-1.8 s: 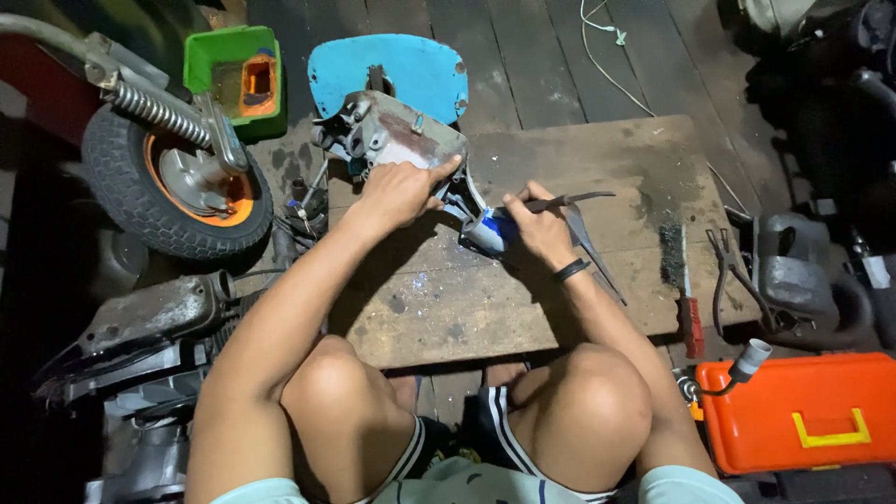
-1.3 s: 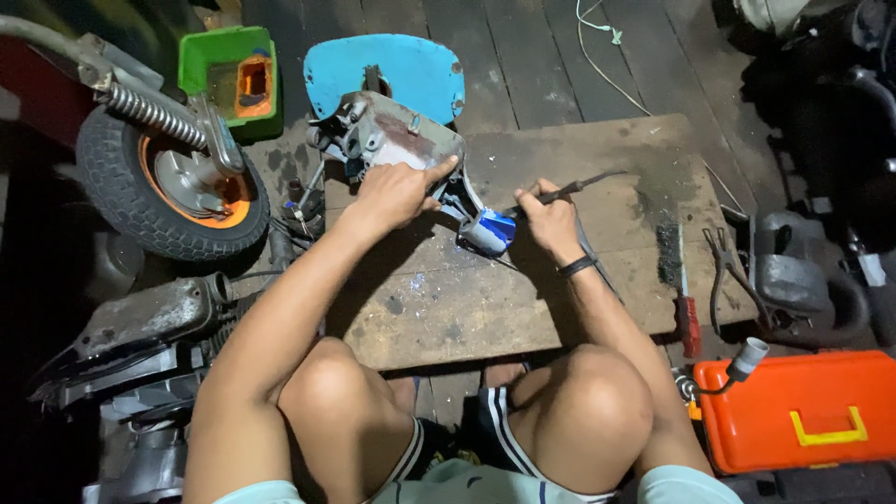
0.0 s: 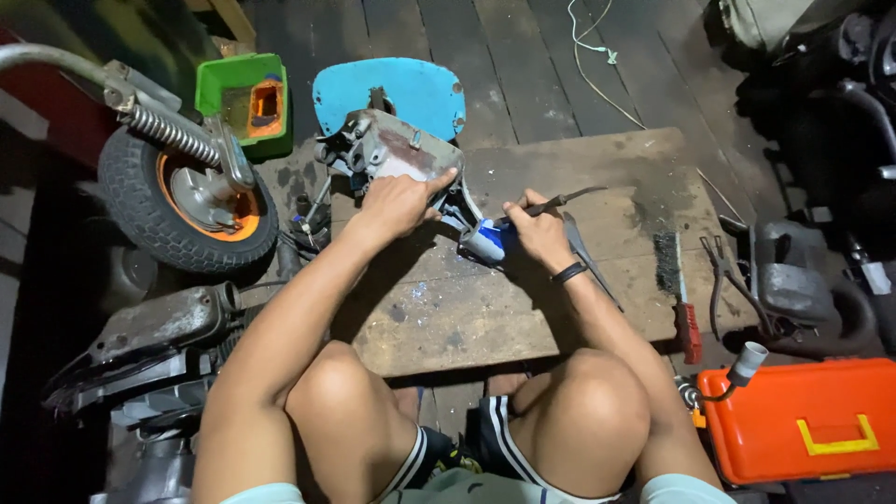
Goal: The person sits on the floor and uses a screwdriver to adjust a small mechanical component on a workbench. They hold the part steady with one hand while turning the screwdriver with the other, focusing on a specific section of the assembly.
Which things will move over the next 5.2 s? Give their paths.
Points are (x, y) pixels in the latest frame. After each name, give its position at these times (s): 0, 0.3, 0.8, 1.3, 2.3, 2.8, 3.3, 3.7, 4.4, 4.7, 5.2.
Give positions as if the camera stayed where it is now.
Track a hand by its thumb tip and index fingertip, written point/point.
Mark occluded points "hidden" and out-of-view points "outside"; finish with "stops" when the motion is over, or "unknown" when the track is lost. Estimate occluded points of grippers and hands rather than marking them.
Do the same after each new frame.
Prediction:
dark metal scraper file with curved tang: (549, 204) (550, 201) (541, 201) (543, 193) (597, 206) (580, 200) (585, 191) (565, 220) (563, 224) (569, 219) (558, 217)
left hand: (439, 218)/(455, 174) (438, 217)/(455, 175) (435, 217)/(454, 174) (435, 216)/(453, 174) (528, 230)/(586, 210) (625, 469)/(661, 391) (510, 191)/(494, 184) (465, 225)/(461, 170) (459, 232)/(474, 172) stops
right hand: (506, 206)/(517, 219) (507, 209)/(516, 221) (495, 205)/(508, 218) (504, 204)/(517, 219) (537, 199)/(547, 218) (527, 192)/(540, 208) (530, 183)/(544, 198) (518, 224)/(531, 234) (513, 229)/(529, 238) (520, 226)/(535, 236) (514, 221)/(530, 231)

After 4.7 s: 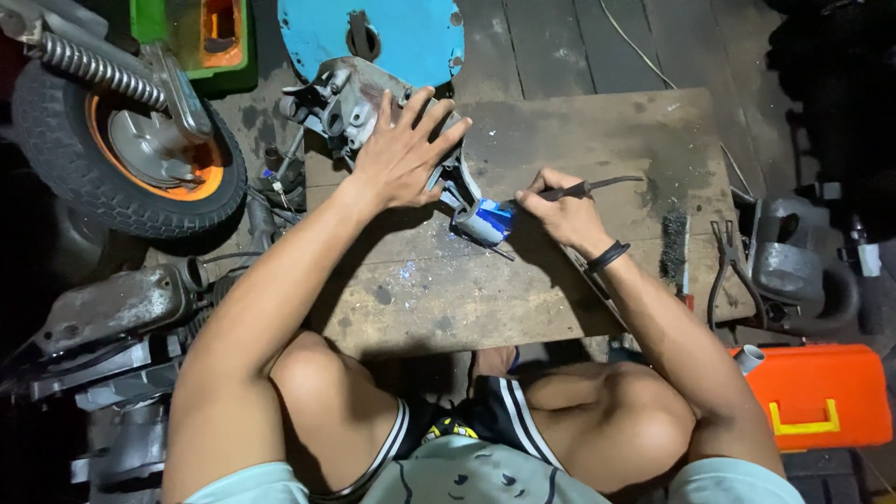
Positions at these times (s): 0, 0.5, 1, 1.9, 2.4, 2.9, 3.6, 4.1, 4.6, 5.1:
dark metal scraper file with curved tang: (574, 189) (562, 184) (563, 185) (556, 183) (548, 179) (557, 176) (555, 182) (554, 172) stops
right hand: (518, 193)/(534, 205) (511, 186)/(528, 199) (511, 186)/(527, 199) (506, 182)/(518, 195) (503, 182)/(516, 194) (503, 180)/(518, 193) (502, 183)/(516, 196) (503, 179)/(519, 191) stops

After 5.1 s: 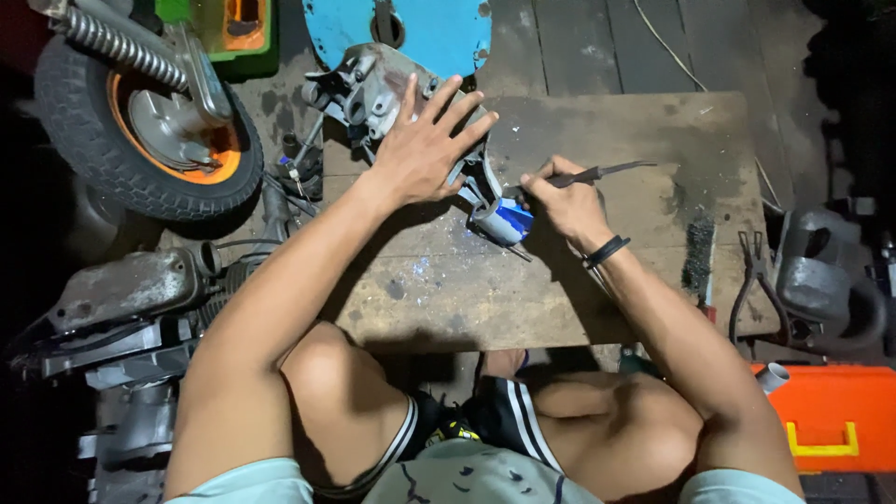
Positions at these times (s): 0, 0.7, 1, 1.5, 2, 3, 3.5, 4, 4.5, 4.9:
dark metal scraper file with curved tang: (578, 176) (576, 190) (575, 202) (573, 192) (573, 190) (576, 179) (568, 177) (574, 170) (575, 184) (575, 199)

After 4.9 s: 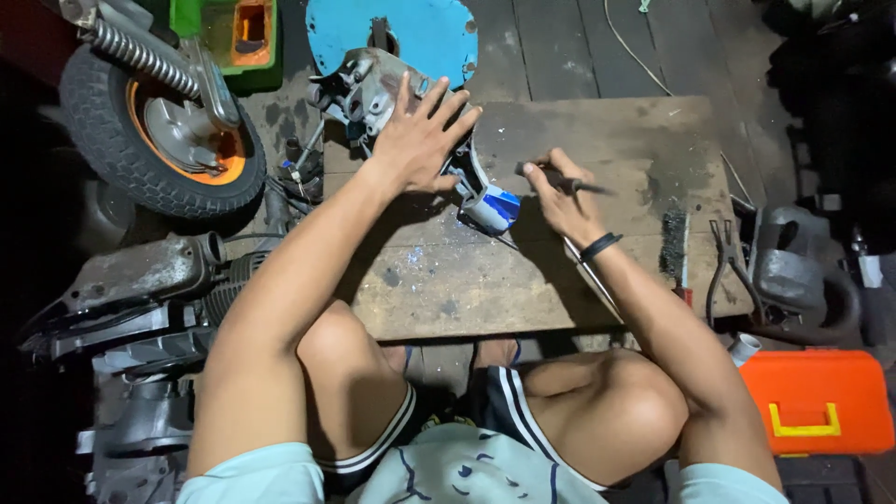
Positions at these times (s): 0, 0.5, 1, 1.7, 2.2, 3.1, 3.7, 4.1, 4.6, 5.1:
dark metal scraper file with curved tang: (563, 182) (581, 181) (592, 157) (585, 226) (588, 216) (584, 215) (580, 219) (578, 213) (590, 213) (596, 213)
left hand: (464, 183)/(479, 107) (482, 236)/(490, 182) (475, 240)/(501, 200) (481, 206)/(499, 149) (467, 186)/(492, 135) stops
right hand: (526, 165)/(535, 174) (564, 165)/(568, 150) (594, 141)/(572, 110) (537, 222)/(537, 220) (547, 219)/(548, 216) (539, 224)/(541, 218) (541, 222)/(535, 212) stops

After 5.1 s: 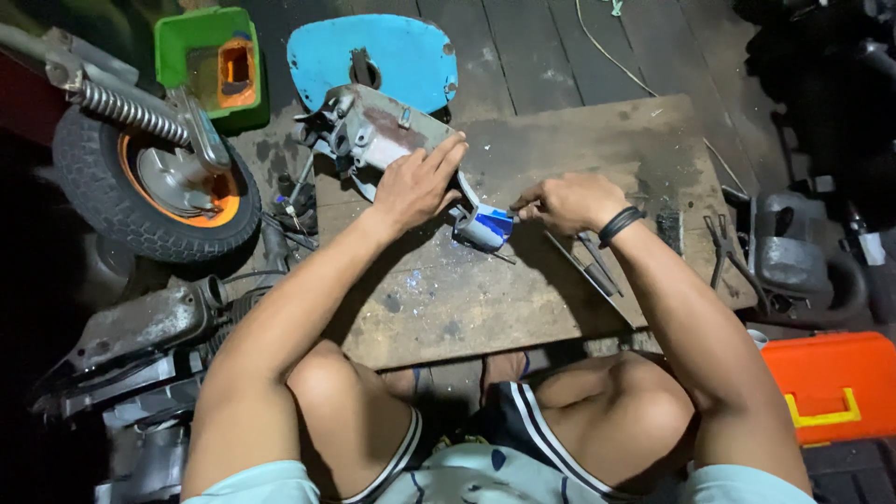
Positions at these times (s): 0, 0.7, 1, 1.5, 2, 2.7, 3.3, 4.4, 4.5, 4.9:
right hand: (522, 215)/(518, 206) (537, 213)/(525, 202) (532, 222)/(531, 219) (539, 215)/(539, 213) (540, 206)/(548, 215) (533, 213)/(537, 212) (535, 223)/(531, 219) (541, 218)/(554, 233) stops

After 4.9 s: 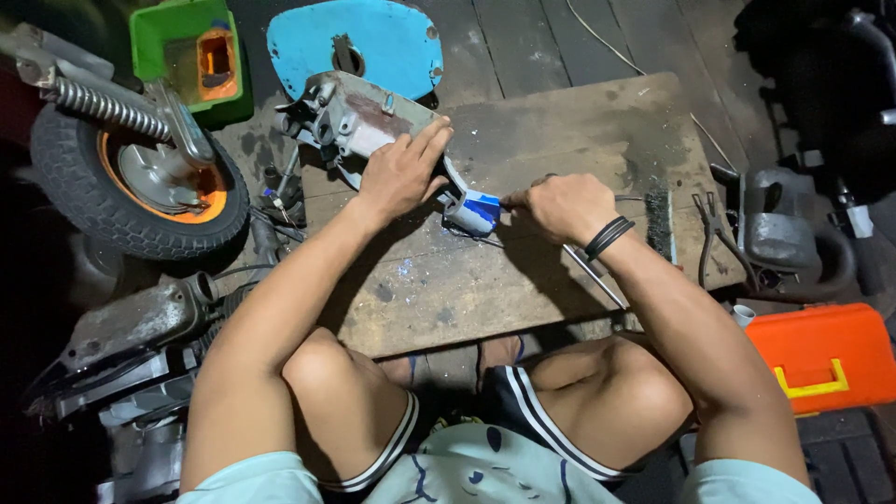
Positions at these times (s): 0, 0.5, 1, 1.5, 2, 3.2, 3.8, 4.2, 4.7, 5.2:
dark metal scraper file with curved tang: (567, 200) (568, 200) (575, 195) (572, 192) (564, 188) (558, 191) (553, 194) (556, 191) (555, 192) (540, 190)
right hand: (533, 205)/(544, 213) (529, 211)/(545, 213) (527, 204)/(535, 209) (541, 196)/(547, 206) (531, 190)/(543, 202) (529, 197)/(543, 207) (526, 198)/(540, 207) (526, 196)/(540, 206) (521, 190)/(537, 205) (508, 188)/(520, 200)

